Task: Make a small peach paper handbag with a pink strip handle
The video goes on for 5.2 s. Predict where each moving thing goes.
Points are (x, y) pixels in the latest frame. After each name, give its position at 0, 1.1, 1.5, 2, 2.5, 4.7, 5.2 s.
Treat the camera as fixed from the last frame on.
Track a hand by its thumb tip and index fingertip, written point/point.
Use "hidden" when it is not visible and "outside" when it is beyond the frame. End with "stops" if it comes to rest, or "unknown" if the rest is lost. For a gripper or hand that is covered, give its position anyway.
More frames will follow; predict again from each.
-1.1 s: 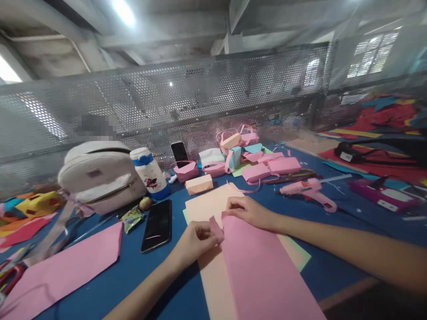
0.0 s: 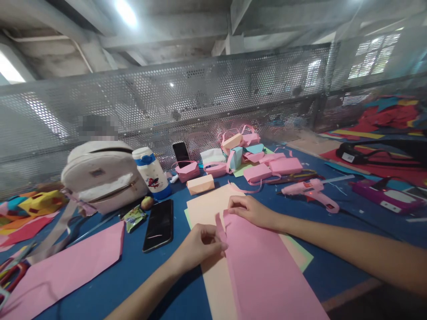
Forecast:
pink paper sheet: (263, 271) (261, 267) (261, 268) (261, 267) (260, 266) (243, 247) (249, 235)
right hand: (227, 211)/(233, 215) (228, 206)/(234, 210) (228, 206)/(234, 211) (228, 205)/(233, 210) (229, 205)/(233, 210) (230, 196)/(231, 200) (222, 186)/(215, 186)

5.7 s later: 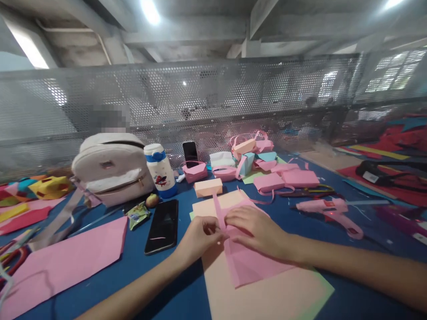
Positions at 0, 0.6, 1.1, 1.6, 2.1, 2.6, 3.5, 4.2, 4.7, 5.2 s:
pink paper sheet: (255, 249) (255, 257) (259, 261) (260, 260) (260, 261) (261, 259) (261, 255) (261, 251) (261, 249) (260, 247)
pink paper strip: (223, 229) (224, 229) (222, 230) (216, 248) (220, 262) (222, 267) (223, 267) (223, 267) (226, 269) (222, 268)
left hand: (235, 236)/(224, 240) (228, 233)/(225, 238) (228, 233)/(224, 241) (229, 236)/(226, 241) (230, 240)/(226, 244) (228, 242)/(227, 246) (230, 245)/(228, 250) (231, 247)/(231, 250) stops
right hand: (228, 239)/(222, 227) (227, 234)/(231, 239) (234, 233)/(231, 238) (230, 234)/(232, 239) (232, 234)/(233, 238) (233, 232)/(232, 237) (234, 231)/(232, 235) (234, 228)/(233, 233) (233, 226)/(234, 230) (233, 225)/(235, 228)

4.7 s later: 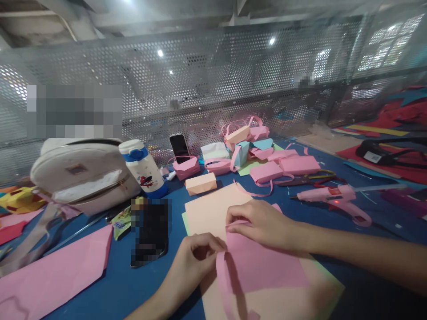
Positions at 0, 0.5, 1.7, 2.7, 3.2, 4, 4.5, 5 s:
pink paper sheet: (262, 254) (260, 252) (261, 248) (261, 247) (261, 246) (261, 244) (262, 247) (261, 242)
pink paper strip: (222, 283) (217, 282) (216, 284) (223, 286) (221, 286) (218, 288) (215, 286) (214, 286)
left hand: (229, 253)/(226, 262) (231, 256)/(227, 262) (232, 264)/(229, 263) (231, 260)/(230, 266) (231, 264)/(231, 267) (233, 268)/(232, 271) (232, 262)/(228, 267) (231, 269)/(228, 266)
right hand: (229, 229)/(230, 233) (229, 227)/(230, 231) (229, 222)/(232, 226) (229, 220)/(232, 225) (229, 219)/(232, 223) (229, 218)/(231, 223) (230, 215)/(232, 219) (231, 213)/(233, 216)

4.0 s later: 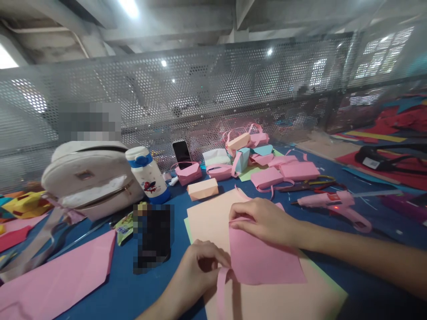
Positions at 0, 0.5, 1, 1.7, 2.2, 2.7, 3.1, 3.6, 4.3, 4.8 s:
pink paper sheet: (262, 249) (264, 251) (265, 248) (266, 247) (267, 245) (268, 245) (264, 256) (254, 252) (189, 187) (188, 194)
pink paper strip: (221, 293) (218, 291) (217, 291) (219, 291) (217, 293) (217, 292) (217, 294) (226, 311) (231, 299) (241, 279)
left hand: (236, 273)/(234, 276) (235, 267)/(230, 272) (234, 273)/(230, 270) (237, 276)/(233, 274) (235, 279)/(228, 274) (236, 280)/(228, 276) (235, 282)/(230, 277) (237, 286)/(235, 281) (226, 260)/(227, 274) (223, 249)/(213, 275)
right hand: (231, 223)/(233, 228) (232, 220)/(234, 223) (233, 218)/(235, 221) (233, 216)/(235, 221) (233, 214)/(235, 219) (233, 214)/(235, 219) (234, 216)/(237, 222) (232, 200)/(234, 205) (196, 177)/(191, 179) (244, 262)/(239, 256)

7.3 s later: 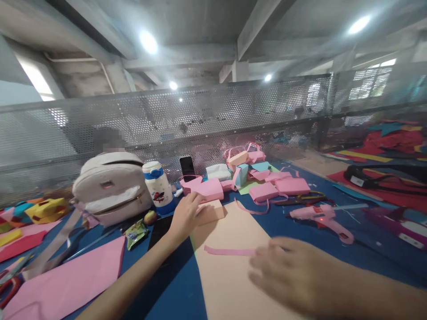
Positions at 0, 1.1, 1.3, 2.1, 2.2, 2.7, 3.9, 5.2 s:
pink paper strip: (240, 252) (230, 242) (231, 244) (227, 214) (222, 214) (226, 215) (236, 218) (235, 218)
peach paper handbag: (209, 212) (222, 229) (223, 229) (227, 236) (228, 237) (227, 234) (236, 256) (260, 284)
left hand: (206, 204)/(207, 200) (216, 216)/(222, 223) (217, 222)/(219, 220) (219, 223)/(222, 230) (220, 224)/(222, 234) (213, 256)/(219, 223) (222, 226)/(223, 219) unknown
right hand: (267, 286)/(249, 272) (243, 229)/(244, 234) (245, 233)/(245, 238) (235, 207)/(231, 210) (231, 207)/(227, 210) (238, 210)/(233, 213) (252, 221)/(251, 228) (251, 254)/(250, 257)

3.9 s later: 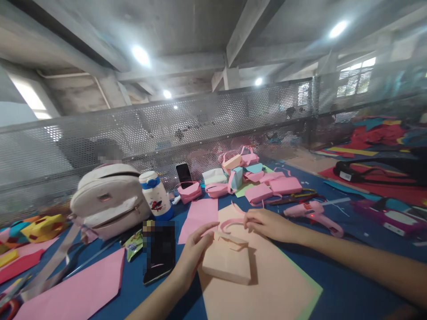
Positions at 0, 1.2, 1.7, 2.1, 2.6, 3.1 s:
peach paper handbag: (228, 257) (248, 288) (249, 288) (248, 285) (239, 284) (233, 285)
right hand: (247, 223)/(247, 230) (247, 255)/(246, 259) (250, 255)/(242, 256) (248, 250)/(253, 258) (248, 255)/(251, 261) (341, 230)/(339, 223)

